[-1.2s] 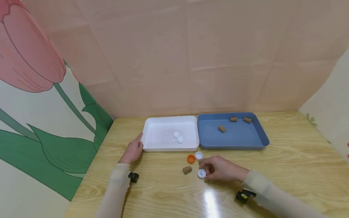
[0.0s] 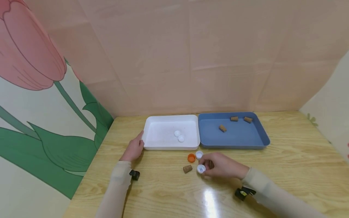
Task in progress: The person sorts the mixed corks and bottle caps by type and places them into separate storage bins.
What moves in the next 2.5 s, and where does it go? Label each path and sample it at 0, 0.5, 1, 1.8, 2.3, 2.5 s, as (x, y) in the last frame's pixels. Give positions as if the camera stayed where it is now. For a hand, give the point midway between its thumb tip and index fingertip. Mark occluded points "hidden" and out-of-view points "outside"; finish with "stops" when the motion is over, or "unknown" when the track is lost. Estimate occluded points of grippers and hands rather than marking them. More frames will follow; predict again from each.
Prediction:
white bottle cap: (201, 169) (196, 155) (188, 143) (178, 135) (174, 136) (173, 137)
right hand: (208, 172) (203, 158) (194, 145) (184, 135) (180, 135) (179, 136)

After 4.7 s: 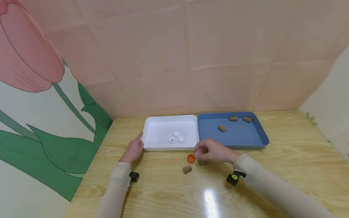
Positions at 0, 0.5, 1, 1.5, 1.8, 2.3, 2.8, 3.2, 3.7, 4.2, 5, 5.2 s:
brown cork: (201, 162) (201, 162) (202, 161) (202, 161) (202, 161) (205, 160) (211, 156) (217, 151) (224, 140) (231, 129) (230, 121) (230, 122)
right hand: (202, 155) (211, 161) (211, 162) (211, 162) (211, 162) (214, 162) (220, 158) (226, 152) (234, 141) (241, 130) (239, 123) (239, 124)

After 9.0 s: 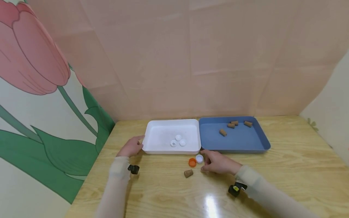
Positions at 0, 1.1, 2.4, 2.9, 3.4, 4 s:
white bottle cap: (199, 159) (200, 159) (201, 160) (201, 153) (197, 147) (190, 135)
right hand: (206, 160) (206, 162) (206, 162) (207, 156) (203, 149) (195, 136)

